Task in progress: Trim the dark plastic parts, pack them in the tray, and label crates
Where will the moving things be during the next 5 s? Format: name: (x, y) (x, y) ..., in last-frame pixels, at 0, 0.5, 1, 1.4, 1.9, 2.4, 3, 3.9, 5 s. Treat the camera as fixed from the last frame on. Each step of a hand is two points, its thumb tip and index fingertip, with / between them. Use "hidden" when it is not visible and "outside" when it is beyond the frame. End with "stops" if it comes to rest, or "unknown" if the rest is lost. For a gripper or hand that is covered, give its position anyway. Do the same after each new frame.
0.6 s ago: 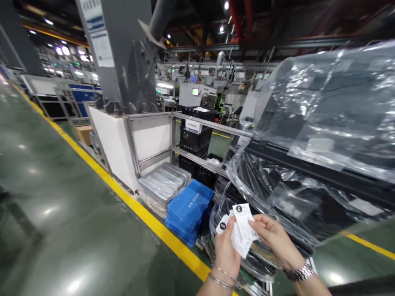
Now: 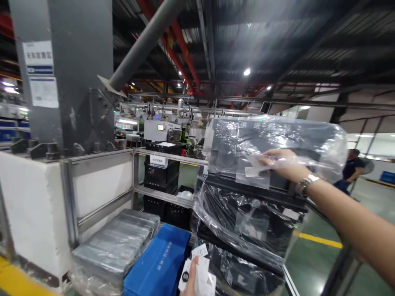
bunch of white paper labels: hidden hidden (203, 280) (209, 275) (213, 281) (205, 292) outside (213, 246) (218, 218)
white paper label: (258, 163) (258, 165) (256, 169) stops
white paper label: hidden hidden hidden hidden hidden hidden hidden (248, 275) (250, 227)
clear plastic crate cover: (272, 148) (276, 145) (276, 144) (281, 145) (232, 151) stops
clear plastic crate cover: (244, 218) (244, 218) (244, 218) (244, 218) (244, 218) (244, 218) (244, 218) (248, 212) (255, 204)
right hand: (256, 159)/(259, 163) (263, 159)/(262, 161) (254, 168)/(260, 168) (258, 168)/(261, 171) (221, 241)/(224, 244) (214, 252)/(215, 257) (214, 287)/(215, 284) (253, 278)/(257, 284) (255, 223)/(255, 225)

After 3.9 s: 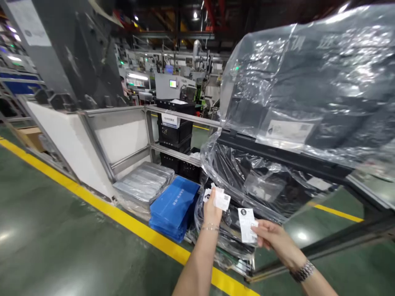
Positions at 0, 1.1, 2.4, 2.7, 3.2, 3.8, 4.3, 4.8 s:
bunch of white paper labels: (218, 198) (226, 177) (209, 240) (210, 241) (207, 238) (213, 252) (215, 257) (223, 262)
white paper label: (248, 224) (259, 189) (260, 191) (260, 191) (260, 191) (260, 191) (260, 191) hidden
clear plastic crate cover: (259, 177) (272, 170) (236, 172) stops
left hand: (213, 190)/(216, 189) (217, 164)/(217, 163) (211, 228)/(210, 225) (211, 225)/(211, 225) (208, 224)/(207, 222) (213, 238)/(212, 238) (214, 246)/(214, 246) (220, 251)/(220, 251)
right hand: (251, 226)/(253, 230) (265, 187)/(264, 189) (211, 217)/(210, 220) (211, 220)/(210, 225) (214, 235)/(211, 240) (217, 246)/(218, 246) (230, 252)/(238, 264) (236, 258)/(245, 269)

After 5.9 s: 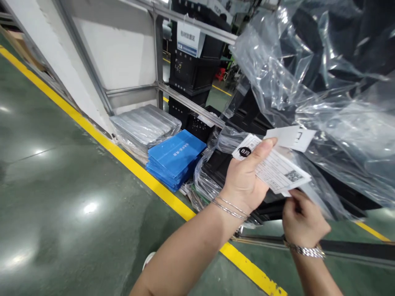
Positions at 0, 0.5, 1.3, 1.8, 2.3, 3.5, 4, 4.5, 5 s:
bunch of white paper labels: (275, 163) (275, 168) (258, 173) (268, 218) hidden (211, 225) (196, 253) (191, 251) (191, 245)
white paper label: (286, 192) (311, 205) hidden hidden hidden hidden hidden hidden hidden
clear plastic crate cover: (309, 177) (310, 176) (294, 178) (289, 169) (284, 172) (275, 172) (257, 172) (232, 167) (232, 167)
left hand: (272, 142)/(273, 140) (274, 152)/(275, 149) (261, 154)/(259, 157) (266, 218)/(271, 229) (269, 204)/(266, 207) (217, 225)/(214, 225) (201, 237)/(199, 238) (197, 241)/(197, 244) (195, 231)/(196, 233)
right hand: (291, 194)/(287, 189) (305, 202)/(305, 197) (287, 194)/(287, 195) (308, 194)/(306, 193) (296, 197)/(292, 190) (272, 189)/(270, 190) (267, 215)/(264, 200) (204, 245)/(199, 237) (202, 233)/(200, 237)

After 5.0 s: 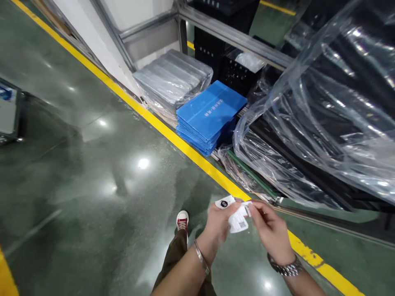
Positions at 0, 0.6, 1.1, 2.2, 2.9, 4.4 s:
bunch of white paper labels: (235, 214) (238, 217) (244, 216) (245, 213) (238, 207) (227, 185)
left hand: (243, 203)/(240, 202) (245, 206)/(242, 206) (256, 206)/(247, 204) (252, 201)/(245, 199) (243, 198)/(236, 197) (230, 178)/(225, 176)
right hand: (250, 205)/(246, 207) (248, 208)/(246, 208) (258, 208)/(254, 209) (254, 216)/(251, 217) (243, 207)/(244, 211) (237, 188)/(237, 188)

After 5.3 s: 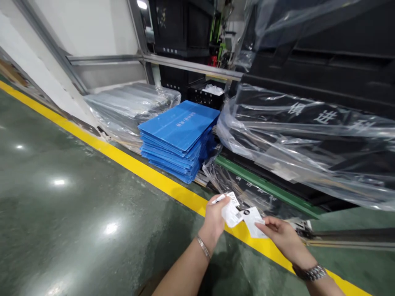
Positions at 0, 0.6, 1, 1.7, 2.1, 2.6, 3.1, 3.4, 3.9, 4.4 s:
bunch of white paper labels: (230, 209) (282, 151) (322, 124) (222, 221) (229, 231) (227, 234) (230, 234) (228, 235) (229, 238) (222, 217)
white paper label: (254, 222) (267, 184) (284, 173) (291, 167) (282, 169) stops
white paper label: hidden hidden hidden hidden hidden hidden hidden (239, 233) (245, 224) (251, 231)
clear plastic crate cover: (302, 144) (370, 145) outside (327, 143) (286, 146) stops
left hand: (234, 197)/(226, 196) (278, 124)/(258, 131) (299, 67)/(279, 82) (226, 207)/(221, 205) (235, 217)/(229, 216) (231, 214)/(223, 216) (236, 219)/(230, 218) (238, 221)/(231, 221) (239, 222)/(233, 221) (224, 204)/(224, 204)
right hand: (253, 222)/(261, 229) (274, 183)/(277, 192) (321, 159)/(314, 160) (302, 162)/(295, 163) (236, 221)/(241, 223) (241, 221)/(237, 221) (236, 224)/(238, 230) (239, 224)/(241, 229) (248, 221)/(250, 229) (252, 229)/(256, 238)

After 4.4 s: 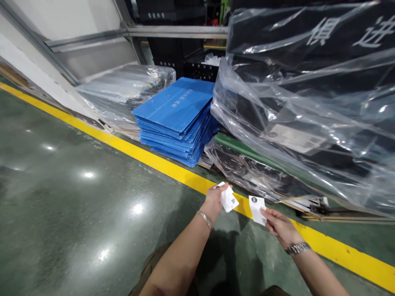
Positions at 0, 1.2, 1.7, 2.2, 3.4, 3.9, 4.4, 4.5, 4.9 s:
bunch of white paper labels: (227, 197) (244, 166) (242, 166) (237, 164) hidden hidden hidden hidden hidden
clear plastic crate cover: (256, 170) (268, 163) (268, 164) (265, 164) hidden hidden hidden hidden hidden
left hand: (229, 185)/(228, 185) (236, 147)/(234, 147) (236, 148)/(233, 146) (233, 147)/(231, 146) unknown
right hand: (259, 208)/(263, 216) (277, 185)/(275, 184) (263, 183)/(263, 184) (267, 186)/(265, 183) unknown

